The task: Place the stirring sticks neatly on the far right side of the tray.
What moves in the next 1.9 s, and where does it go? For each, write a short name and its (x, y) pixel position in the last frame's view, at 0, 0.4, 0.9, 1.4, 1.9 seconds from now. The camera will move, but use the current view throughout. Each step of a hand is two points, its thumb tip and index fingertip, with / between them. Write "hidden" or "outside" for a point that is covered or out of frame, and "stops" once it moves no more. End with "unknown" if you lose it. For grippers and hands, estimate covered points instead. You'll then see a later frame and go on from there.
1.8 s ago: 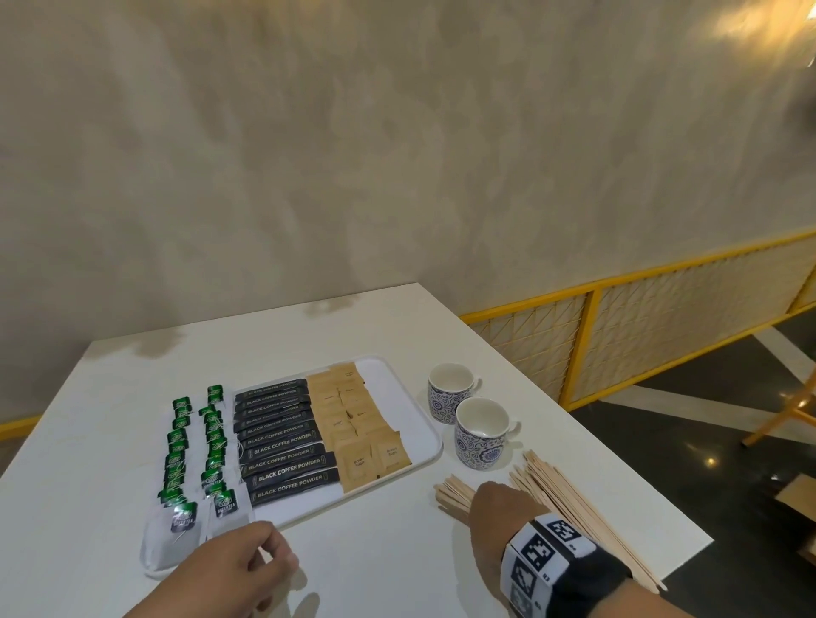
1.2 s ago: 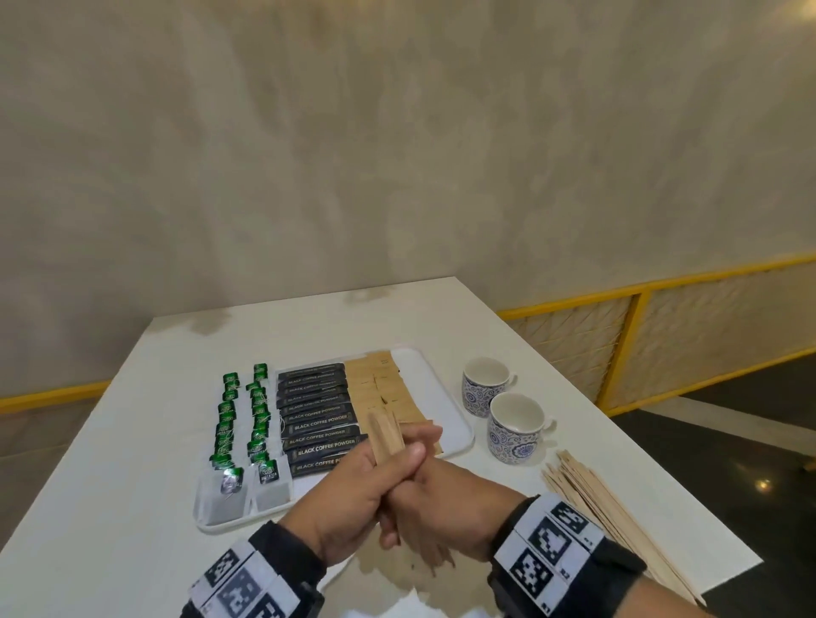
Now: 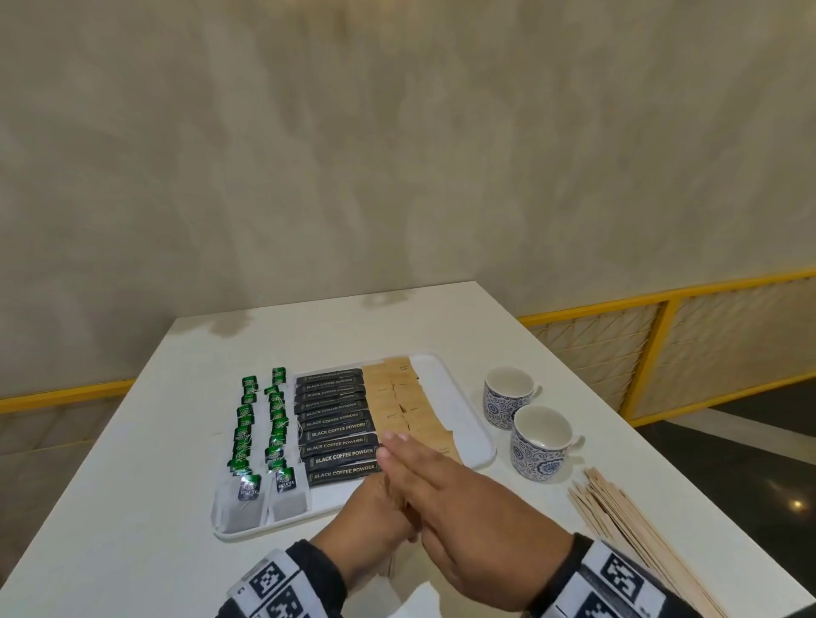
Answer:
small bundle of wooden stirring sticks: hidden (378, 466) (343, 404) (364, 423) (362, 448)
left hand: (433, 506)/(442, 499) (408, 439)/(430, 442) (354, 393)/(371, 386) (333, 392)/(373, 397) (360, 403)/(362, 418)
right hand: (424, 518)/(374, 447) (393, 502)/(384, 460) (348, 438)/(355, 445) (345, 431)/(333, 437) (356, 469)/(351, 451)

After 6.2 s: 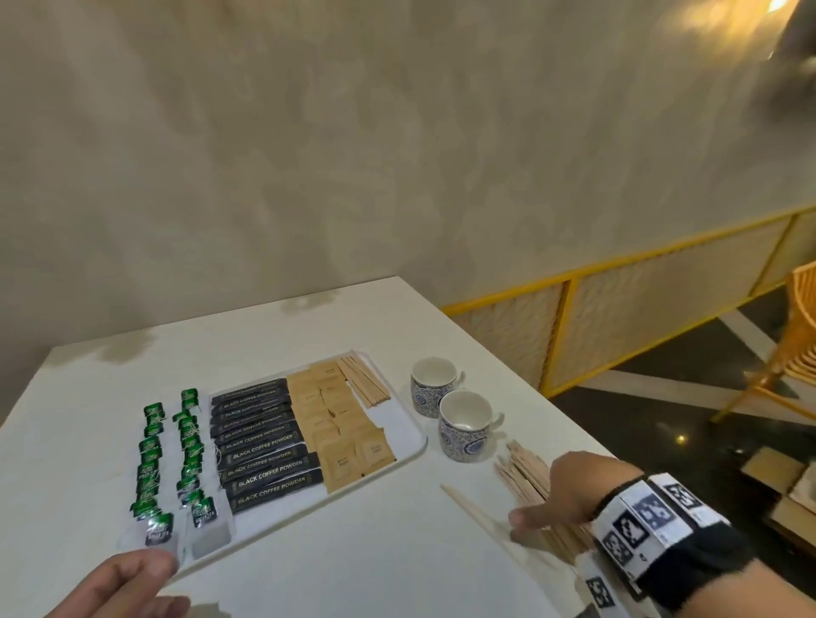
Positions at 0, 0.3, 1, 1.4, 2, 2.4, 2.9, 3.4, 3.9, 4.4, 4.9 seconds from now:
large bundle of wooden stirring sticks: hidden (514, 478) (425, 507) (396, 526) (330, 479) (288, 490) (267, 467) (297, 513) (307, 530) (300, 519) (301, 505)

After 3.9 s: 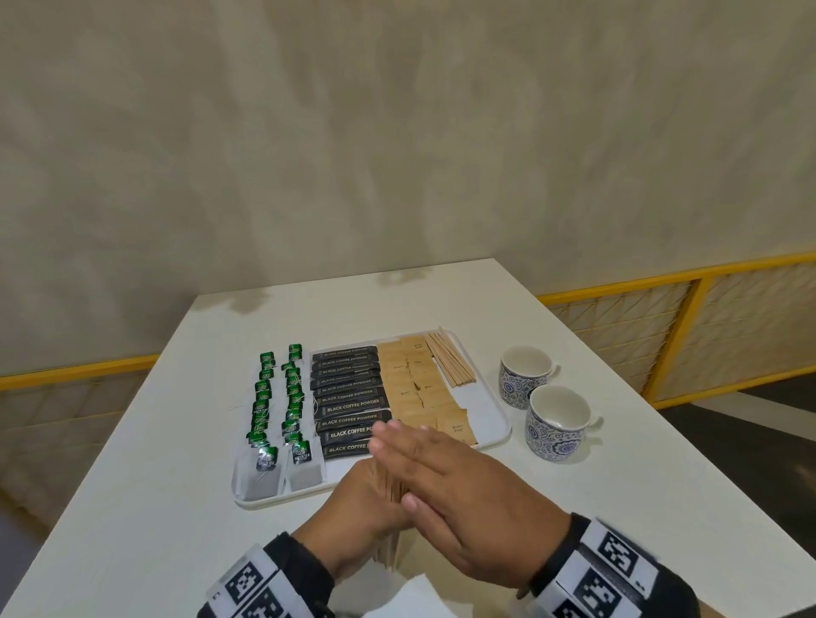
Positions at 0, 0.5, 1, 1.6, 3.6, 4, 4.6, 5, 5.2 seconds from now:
large bundle of wooden stirring sticks: (390, 491) (387, 479) (388, 466) (397, 494) hidden (458, 374) (459, 375) (452, 373) (462, 381)
left hand: (442, 508)/(446, 464) (436, 482)/(433, 432) (423, 460)/(435, 420) (441, 474)/(447, 460) unknown
right hand: (403, 492)/(370, 435) (381, 538)/(377, 490) (382, 511)/(375, 484) (411, 536)/(408, 493) unknown

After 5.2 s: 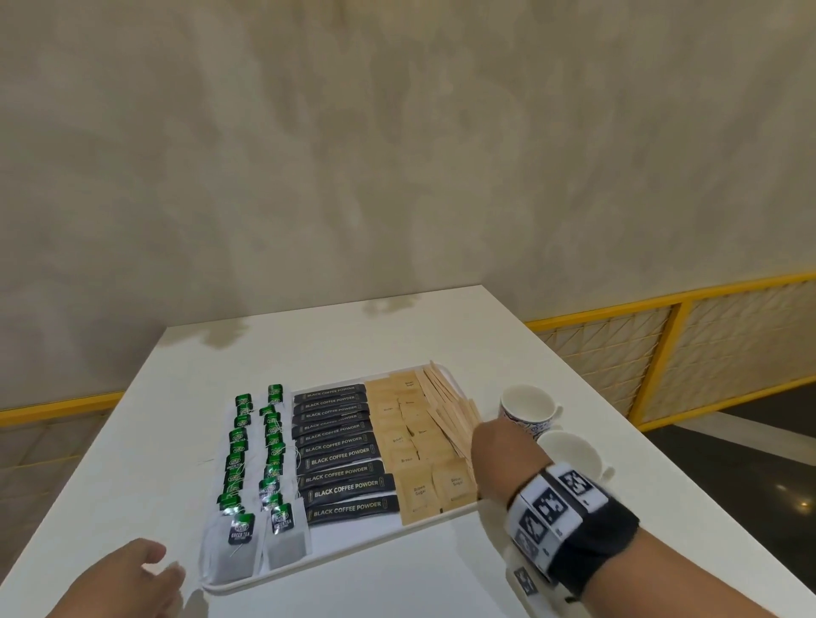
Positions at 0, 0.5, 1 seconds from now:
left hand: (182, 571)/(167, 565) (202, 554)/(202, 566) (202, 542)/(205, 541)
right hand: (489, 447)/(486, 449) (494, 465)/(487, 454) (487, 463)/(488, 467)

